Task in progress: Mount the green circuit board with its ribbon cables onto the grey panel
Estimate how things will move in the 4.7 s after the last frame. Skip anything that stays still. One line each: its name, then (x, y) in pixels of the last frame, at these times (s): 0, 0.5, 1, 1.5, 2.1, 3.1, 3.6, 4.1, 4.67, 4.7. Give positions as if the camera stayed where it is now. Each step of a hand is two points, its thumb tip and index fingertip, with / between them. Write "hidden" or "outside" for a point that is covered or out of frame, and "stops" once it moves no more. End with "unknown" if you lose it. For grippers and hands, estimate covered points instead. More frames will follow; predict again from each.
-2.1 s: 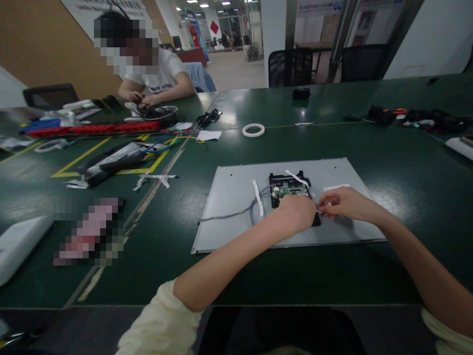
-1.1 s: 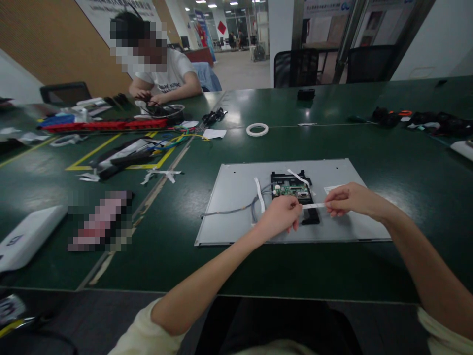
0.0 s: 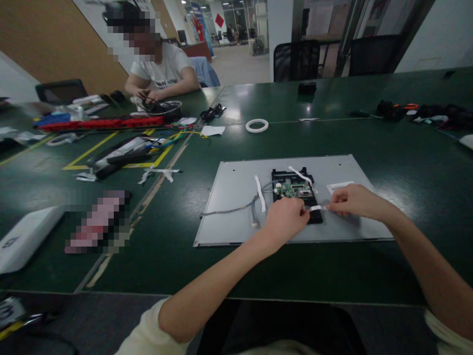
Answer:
white tape strip: (260, 193) (260, 193) (260, 193) (260, 193) (258, 193) (239, 201) (264, 195) (253, 187) (266, 177) (265, 177)
left hand: (308, 211)/(300, 217) (309, 211)/(301, 218) (306, 211)/(298, 215) (301, 212)/(296, 216) (253, 177)/(252, 171) (244, 172)/(244, 170) (257, 176)/(255, 173) (249, 174)/(249, 171) (255, 201)/(261, 183) (254, 205)/(262, 185)
right hand: (328, 208)/(334, 213) (328, 209)/(335, 213) (325, 206)/(325, 210) (326, 208)/(328, 214) (329, 193)/(327, 198) (298, 221)/(286, 202) (290, 219)/(272, 207) (271, 202)/(260, 197) (284, 184)/(277, 179) (284, 185)/(277, 179)

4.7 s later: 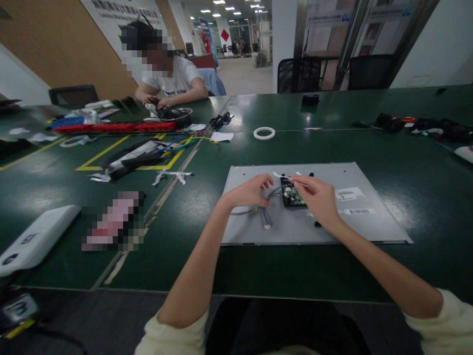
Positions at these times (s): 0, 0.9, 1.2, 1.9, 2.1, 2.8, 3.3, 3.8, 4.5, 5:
grey panel: (297, 202) (297, 202) (297, 202) (297, 202) (297, 202) (297, 202) (297, 202) (298, 203) (338, 190) (392, 189)
white tape strip: (283, 177) (271, 193) (269, 189) (275, 183) (281, 169) (272, 193) stops
left hand: (269, 205)/(276, 187) (259, 200)/(270, 189) (259, 198)/(270, 186) (259, 200)/(267, 184) (260, 200)/(267, 183) (260, 198)/(275, 187) (263, 198)/(276, 184) (265, 184)/(269, 171) (253, 170)/(255, 163) (259, 177)/(260, 169)
right hand: (299, 185)/(292, 180) (281, 207)/(270, 202) (277, 207)/(268, 203) (290, 193)/(279, 185) (290, 191)/(280, 183) (271, 218)/(266, 206) (272, 229)/(271, 224) (271, 253)/(254, 241) (291, 197)/(280, 188) (332, 173)/(331, 165)

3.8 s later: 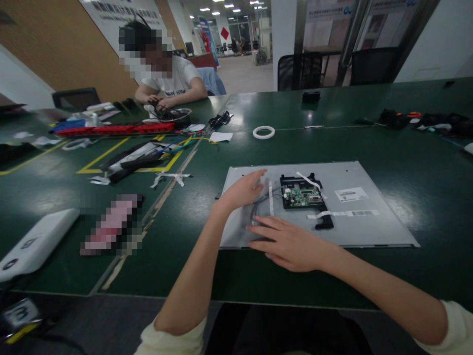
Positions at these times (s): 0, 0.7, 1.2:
grey panel: (298, 204) (340, 190) (397, 189)
left hand: (264, 186)/(268, 172) (251, 171)/(253, 164) (257, 179)/(258, 170)
right hand: (269, 259)/(251, 247) (290, 200)/(279, 190) (333, 173)/(333, 165)

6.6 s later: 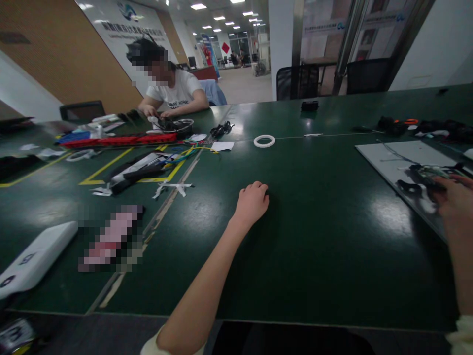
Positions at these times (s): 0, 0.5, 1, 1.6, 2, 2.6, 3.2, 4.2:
green circuit board with cables: (430, 177) (386, 179) (330, 180) (318, 194) (317, 196) (315, 199) stops
white tape strip: (424, 195) (398, 202) (353, 214) (346, 227) (345, 228) (336, 229) stops
white tape strip: (392, 161) (348, 169) (294, 178) (282, 199) (282, 200) (282, 197) (292, 200) (267, 219)
left hand: (267, 195)/(269, 193) (268, 196)/(269, 192) (268, 184)/(272, 186) (280, 188)/(283, 189) (283, 191)/(285, 189) (280, 186)/(282, 185) (292, 193)/(289, 188) (283, 198)/(290, 187)

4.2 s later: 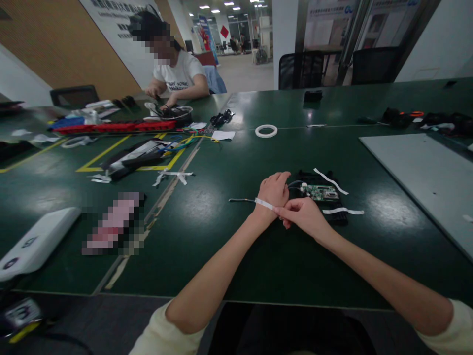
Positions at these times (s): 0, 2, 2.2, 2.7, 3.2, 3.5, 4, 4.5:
grey panel: (432, 179) (433, 178) (432, 178) (421, 179) (391, 178) (374, 175) (346, 178) (317, 183)
green circuit board with cables: (318, 190) (312, 194) (312, 195) (313, 194) (311, 188) (300, 171) (292, 166) (291, 163)
white tape strip: (343, 210) (343, 210) (343, 210) (343, 210) (346, 206) (341, 185) (336, 178) (332, 174)
white tape strip: (269, 206) (276, 212) (276, 212) (279, 210) (271, 204) (258, 196) (251, 195) (248, 193)
left hand: (284, 186)/(292, 176) (304, 215)/(301, 174) (306, 214)/(302, 175) (308, 214)/(304, 174) (304, 208)/(301, 170) (293, 194)/(285, 152) (286, 190)/(274, 149) (283, 187)/(269, 149)
right hand: (275, 212)/(279, 219) (419, 179)/(435, 180) (416, 177)/(431, 178) (391, 173)/(401, 173) (359, 175)/(364, 168) (347, 176)/(352, 167) (323, 187)/(322, 173) (312, 209)/(302, 193)

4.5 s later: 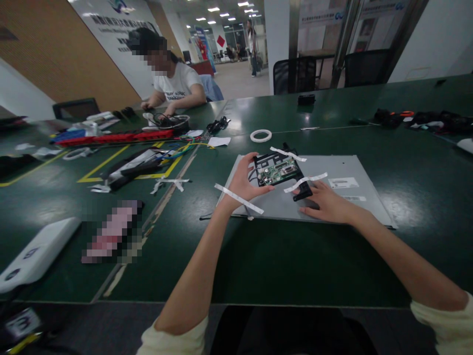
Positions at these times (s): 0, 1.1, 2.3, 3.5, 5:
grey panel: (303, 186) (289, 195) (290, 202) (292, 207) (295, 211)
green circuit board with cables: (277, 169) (293, 189) (300, 198) (295, 200) (295, 199)
white tape strip: (305, 179) (319, 218) stops
white tape strip: (239, 198) (261, 208) (266, 212) (261, 213) (256, 210)
left hand: (273, 191)/(258, 155) (288, 207)/(283, 174) (295, 216)/(290, 176) (289, 221)/(281, 178) (283, 216)/(279, 178)
right hand: (303, 212)/(294, 196) (336, 183)/(333, 172) (338, 190)/(335, 179) (339, 193)/(335, 182) (337, 194)/(334, 180)

